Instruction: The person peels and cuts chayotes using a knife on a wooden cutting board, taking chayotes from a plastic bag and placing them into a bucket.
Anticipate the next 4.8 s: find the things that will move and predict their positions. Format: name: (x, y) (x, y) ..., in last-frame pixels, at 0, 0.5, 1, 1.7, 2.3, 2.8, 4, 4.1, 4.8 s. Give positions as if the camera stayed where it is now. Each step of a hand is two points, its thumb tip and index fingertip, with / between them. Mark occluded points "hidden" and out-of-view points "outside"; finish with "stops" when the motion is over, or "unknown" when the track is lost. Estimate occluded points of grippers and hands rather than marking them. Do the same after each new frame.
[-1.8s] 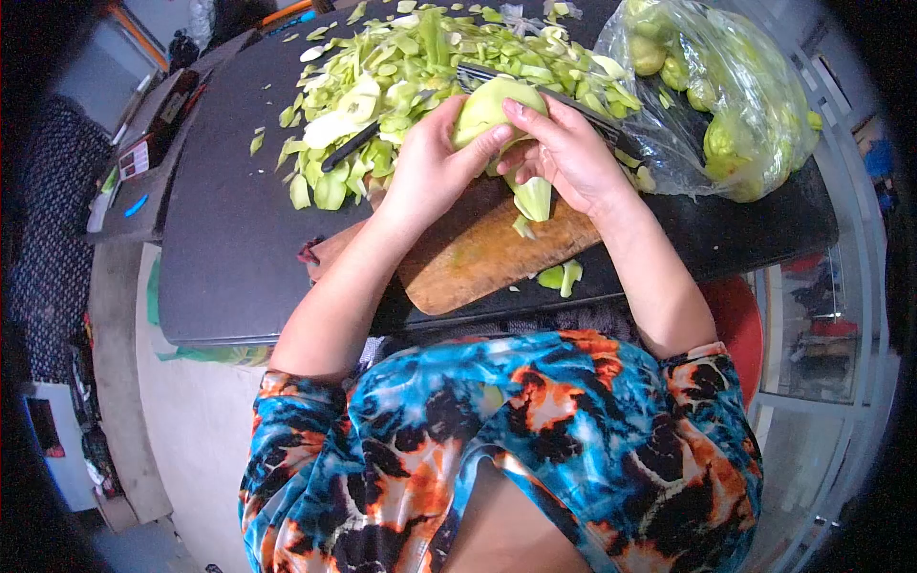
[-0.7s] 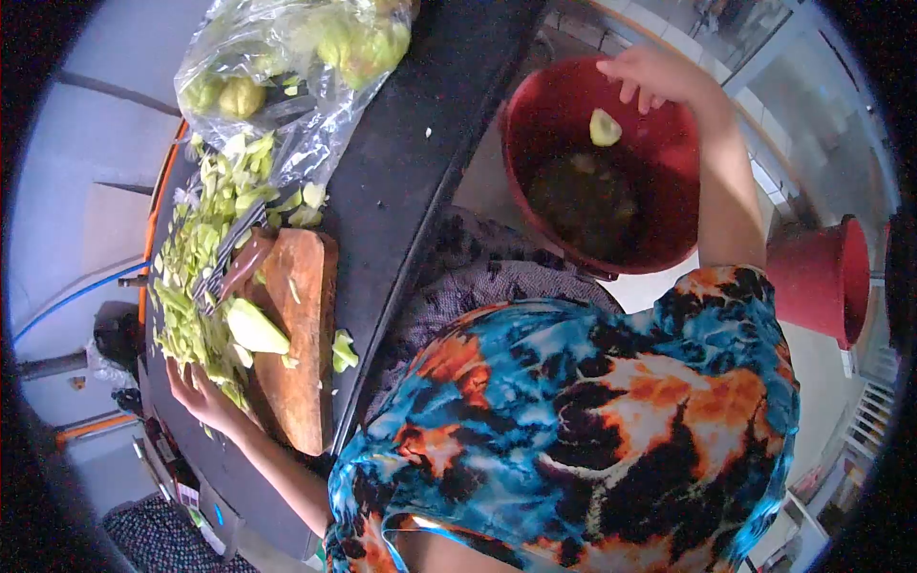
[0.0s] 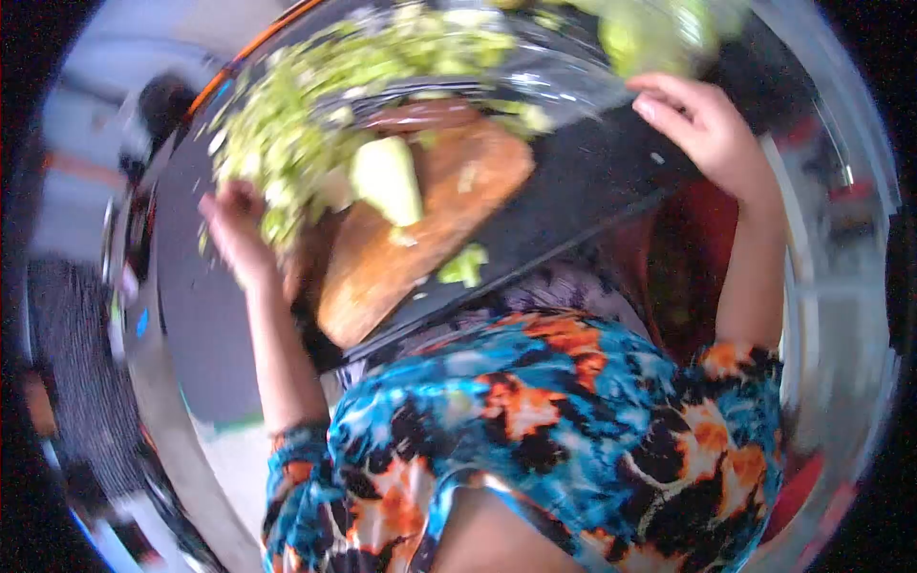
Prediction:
peeled chayote half: (387, 179) (387, 179) (391, 178) (435, 155) (258, 149) (221, 167) (241, 173) (242, 173) (265, 164)
striped cleaver with wooden handle: (401, 105) (364, 113) outside (334, 0) (346, 89) (322, 134) (330, 158) (334, 158) (353, 172)
left hand: (196, 203)/(248, 186) (329, 194)/(314, 168) (368, 184)/(327, 165) (421, 207)/(396, 143) (242, 167)/(251, 147) (200, 179)/(221, 155) (205, 177)/(232, 153) (206, 177)/(233, 154) (232, 172)/(253, 155)
right hand: (643, 106)/(634, 94) (408, 134)/(395, 104) (358, 26)/(370, 29) (287, 4)/(305, 10) (300, 80)/(286, 17) (263, 127)/(265, 94) (268, 149)/(279, 108) (271, 149)/(282, 105) (290, 151)/(303, 146)

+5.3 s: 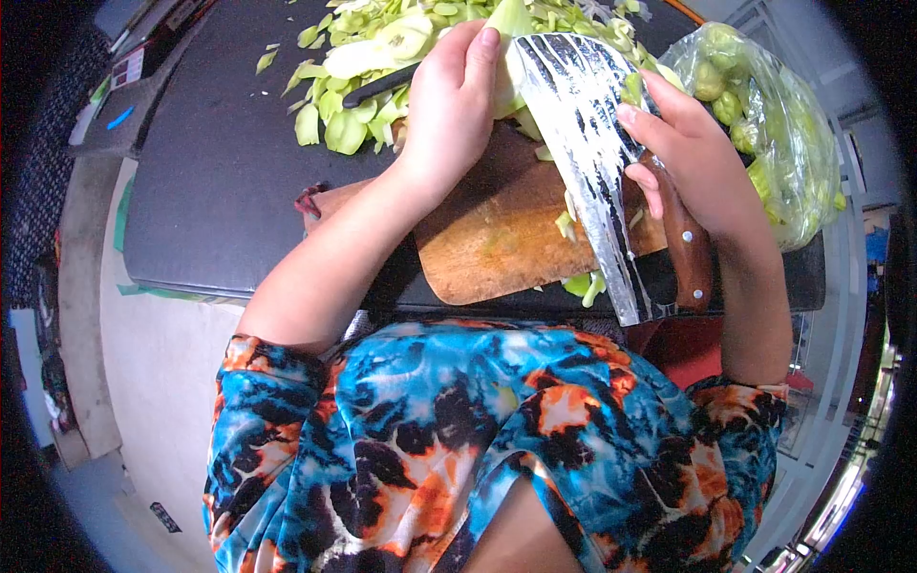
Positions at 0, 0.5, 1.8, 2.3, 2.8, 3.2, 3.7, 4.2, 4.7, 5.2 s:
peeled chayote half: (509, 54) (514, 62) (393, 6) (609, 68) (670, 71) (642, 90) (650, 94) (644, 97) (651, 123) (656, 118)
striped cleaver with wooden handle: (599, 158) (603, 156) (632, 129) (522, 139) (538, 78) (496, 57) (553, 73) (562, 83) (562, 104) (566, 118)
left hand: (490, 33)/(496, 35) (504, 35)/(515, 31) outside (610, 53)/(585, 24) (526, 153)/(546, 86) (458, 49)/(439, 37) (524, 62)/(508, 50) (540, 78)/(522, 62) (536, 73)/(511, 72) (548, 95)/(522, 67)
right hand: (618, 107)/(603, 106) (621, 103)/(609, 110) (684, 75)/(668, 66) (641, 59)/(580, 49) (710, 68)/(660, 37) (678, 81)/(628, 60) (679, 83)/(645, 65) (678, 84)/(639, 58) (684, 83)/(620, 64) (688, 94)/(653, 68)

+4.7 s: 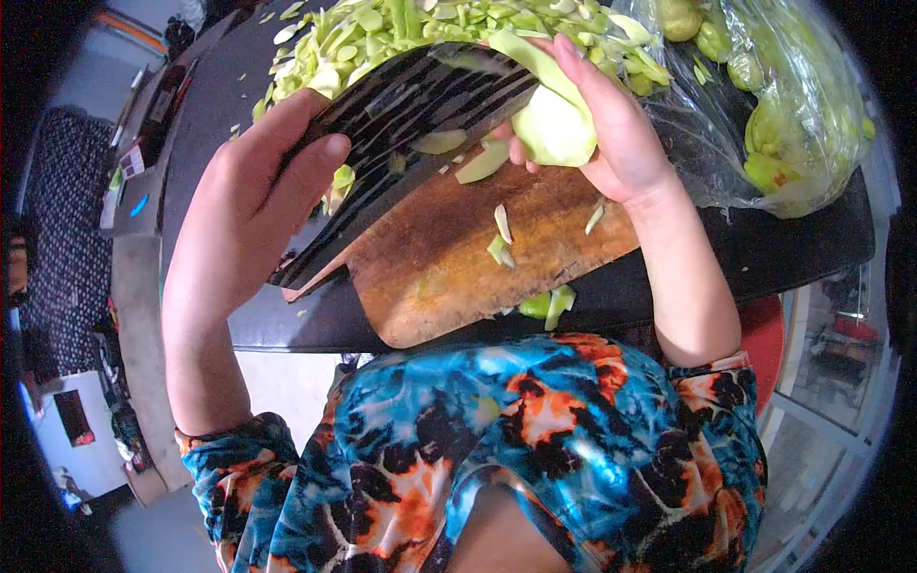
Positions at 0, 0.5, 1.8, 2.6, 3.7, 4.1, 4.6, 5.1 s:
peeled chayote half: (553, 107) (566, 95) (596, 86) (616, 85) (690, 61) (674, 64) (682, 70) (651, 72)
striped cleaver with wooden handle: (394, 150) (426, 152) (441, 144) (472, 168) (436, 140) (523, 163) (532, 173) (510, 176)
left hand: (336, 144)/(330, 146) (375, 149)/(368, 116) (398, 142)/(389, 104) (430, 170)/(427, 141) (366, 139)/(381, 161) (487, 285)/(484, 191) (494, 274)/(528, 196) (469, 248)/(538, 191)
right hand: (568, 39)/(498, 48) (592, 48)/(546, 32) (618, 42)/(575, 14) (665, 51)/(611, 3) (754, 39)/outside (730, 41)/outside (749, 51)/(679, 1) (701, 42)/(638, 14)

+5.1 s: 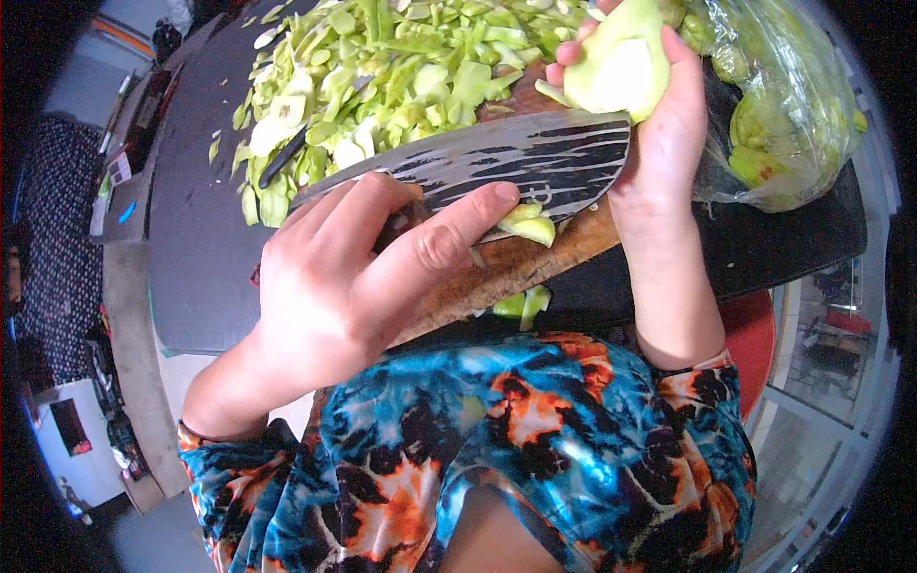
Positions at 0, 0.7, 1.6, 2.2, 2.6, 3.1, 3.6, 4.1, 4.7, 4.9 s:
peeled chayote half: (620, 63) (625, 62) (647, 70) (589, 52) (570, 54) (535, 60) (550, 51) (739, 318) hidden hidden
striped cleaver with wooden handle: (473, 176) (426, 145) (456, 189) (378, 146) (391, 151) (380, 158) (380, 158) (400, 157) (344, 137) (203, 128)
pale chayote seed: (625, 70) (626, 68) (645, 80) (514, 319) (514, 319) hidden hidden hidden hidden hidden
left hand: (429, 252)/(492, 192) (349, 215)/(362, 166) (376, 180)/(396, 166) (334, 121)/(344, 114) (365, 128)/(365, 82) (509, 350)/(533, 332) (423, 101)/(430, 47) (348, 149)/(342, 115) (296, 155)/(278, 146) (203, 160)/(196, 157)
right hand: (673, 29)/(607, 4) (689, 32)/outside (752, 61)/outside (622, 16)/(577, 10) (583, 36)/(555, 24) (539, 48)/(523, 23) (577, 29)/(527, 13) (740, 325)/(740, 293) (572, 289)/(577, 258) (505, 302)/(490, 284)

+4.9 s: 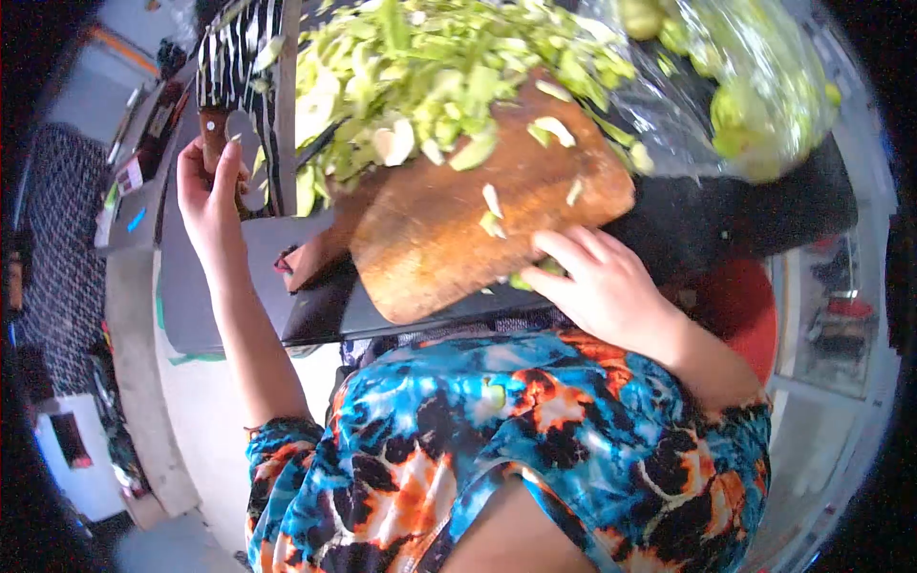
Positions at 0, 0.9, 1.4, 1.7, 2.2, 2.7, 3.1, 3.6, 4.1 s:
striped cleaver with wooden handle: (251, 100) (187, 148) outside outside (247, 7) (290, 6) (275, 3) (278, 17) (237, 12)
whole green chayote: hidden hidden hidden hidden hidden hidden (737, 68) (664, 87) (473, 129)
left hand: (240, 144)/(230, 142) (200, 182)/(198, 175) (274, 66)/(267, 52) (344, 45)/(313, 26) (263, 108)/(217, 98) (300, 113)/(249, 98) (300, 102)/(253, 92) (301, 107)/(260, 95) (280, 118)/(234, 103)
right hand: (566, 296)/(551, 279) (504, 220)/(469, 159) (616, 30)/(624, 45) (699, 40)/(704, 35) outside (686, 7)/outside (775, 78)/(755, 70) (735, 110)/(672, 73) (516, 216)/(492, 181)

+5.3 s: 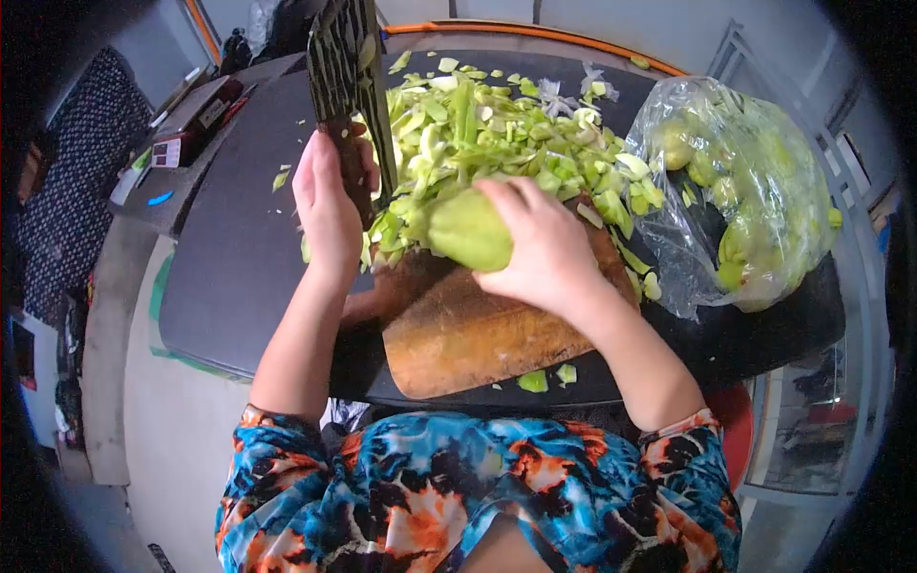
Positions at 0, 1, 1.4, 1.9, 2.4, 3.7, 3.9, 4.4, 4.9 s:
striped cleaver with wooden handle: (350, 93) (513, 177) (507, 179) (492, 179) (496, 166) (431, 106) (427, 83) (523, 168) (545, 245)
whole green chayote: (467, 229) (547, 222) (553, 191) (551, 180) (556, 179) (608, 150) (634, 118) (593, 129) (599, 167)
left hand: (319, 137)/(352, 132) (504, 239)/(477, 222) (489, 231)/(468, 223) (467, 222)/(444, 215) (472, 226)/(450, 221) (418, 160)/(410, 175) (416, 119)/(419, 143) (495, 236)/(474, 212) (506, 288)/(503, 247)
right hand: (487, 268)/(488, 185) (520, 208)/(543, 159) (520, 207)/(547, 152) (529, 207)/(560, 148) (533, 211)/(564, 148) (652, 150)/(620, 130) (686, 129)/(622, 103) (627, 157)/(592, 132) (614, 157)/(564, 137)

